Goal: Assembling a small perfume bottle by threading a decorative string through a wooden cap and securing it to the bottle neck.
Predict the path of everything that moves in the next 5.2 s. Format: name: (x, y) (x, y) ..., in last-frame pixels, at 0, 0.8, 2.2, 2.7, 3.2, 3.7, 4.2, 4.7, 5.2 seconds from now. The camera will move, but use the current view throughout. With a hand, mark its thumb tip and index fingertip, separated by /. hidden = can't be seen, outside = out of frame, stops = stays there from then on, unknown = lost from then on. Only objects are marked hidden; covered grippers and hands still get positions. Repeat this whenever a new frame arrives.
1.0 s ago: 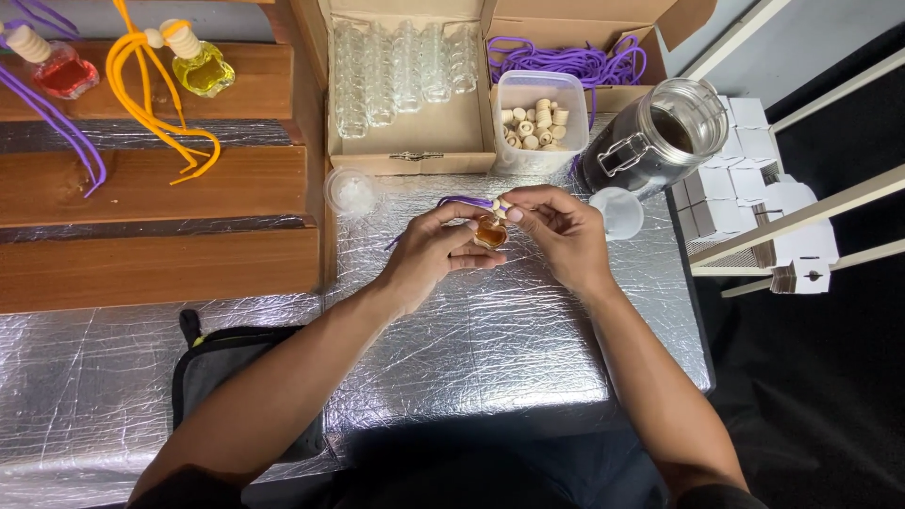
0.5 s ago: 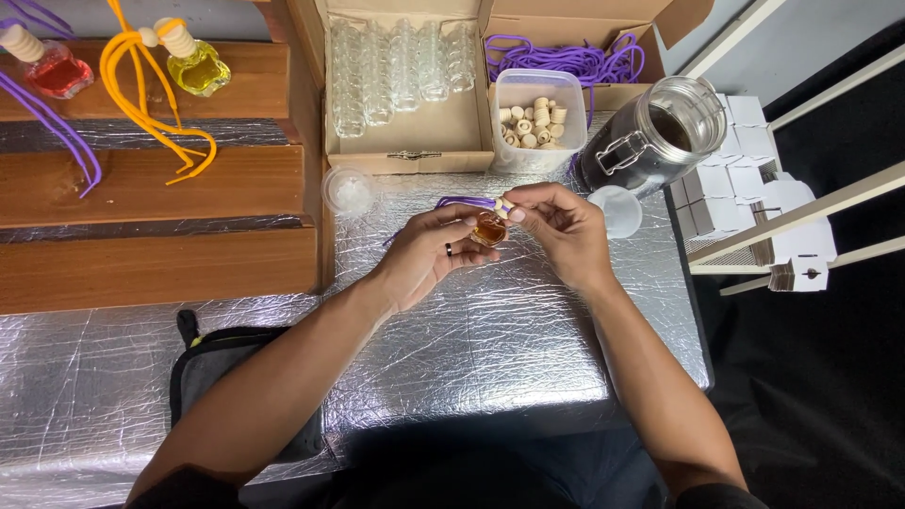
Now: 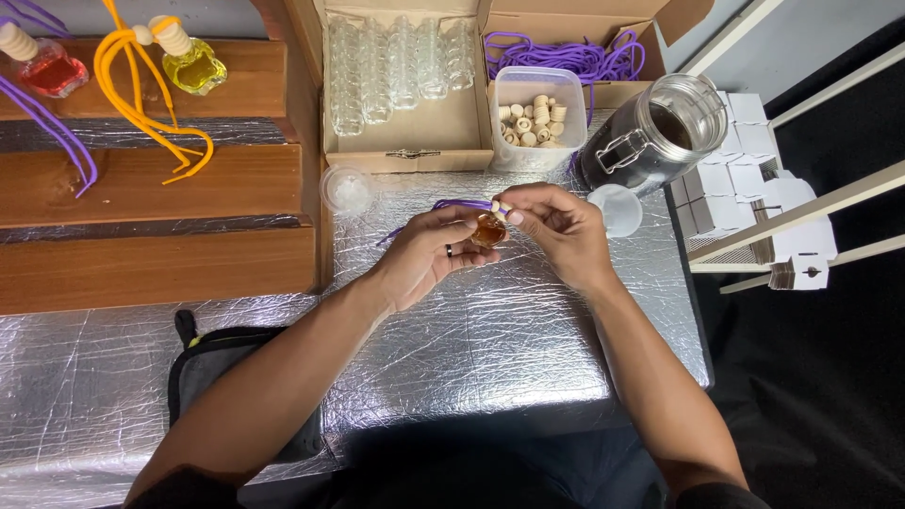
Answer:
left hand: (477, 227)/(495, 216) (480, 232)/(489, 218) (488, 237)/(491, 218) (488, 230)/(491, 215) (500, 245)/(498, 226) (488, 225)/(482, 217) (485, 219)/(498, 211) (493, 238)/(493, 221) (497, 250)/(485, 228)
right hand: (509, 213)/(507, 192) (510, 209)/(510, 190) (499, 216)/(505, 193) (500, 214)/(507, 192) (496, 225)/(496, 198) (491, 223)/(490, 207) (500, 218)/(501, 202) (493, 226)/(492, 209) (495, 232)/(493, 215)

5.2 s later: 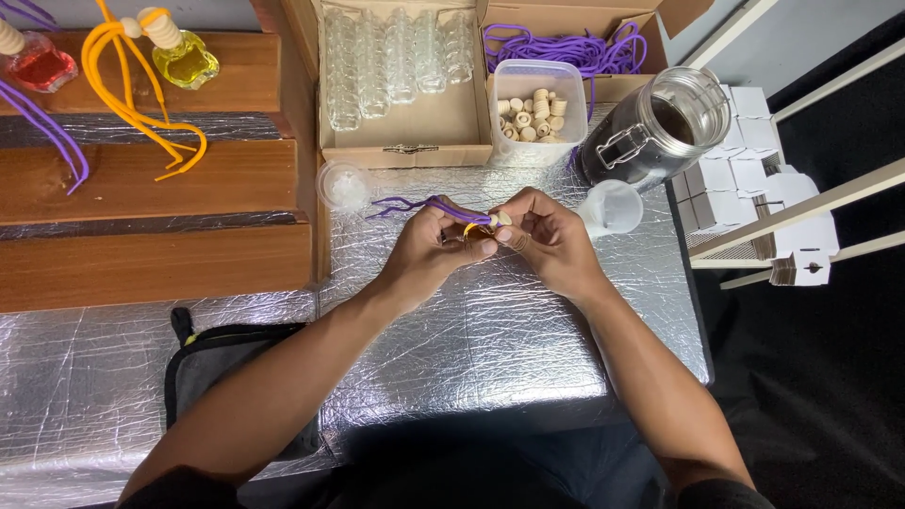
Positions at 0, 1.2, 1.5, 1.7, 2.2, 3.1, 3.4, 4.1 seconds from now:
small glass bottle of amber perfume: (479, 230) (473, 225) (475, 221) (472, 224) (470, 236) (471, 214) (470, 213) (472, 207)
wooden cap with purple string: (502, 219) (496, 212) (497, 209) (495, 211) (491, 226) (476, 198) stops
left hand: (496, 248)/(484, 224) (492, 241)/(471, 216) (491, 241)/(478, 214) (490, 245)/(479, 220) (489, 251)/(473, 232) (476, 225)/(471, 200) (455, 218)/(465, 201) (451, 214)/(459, 210)
right hand: (494, 228)/(493, 212) (489, 223)/(489, 205) (488, 220)/(484, 200) (483, 225)/(480, 207) (481, 234)/(481, 220) (482, 225)/(480, 200) (476, 227)/(480, 202) (481, 215)/(487, 197)

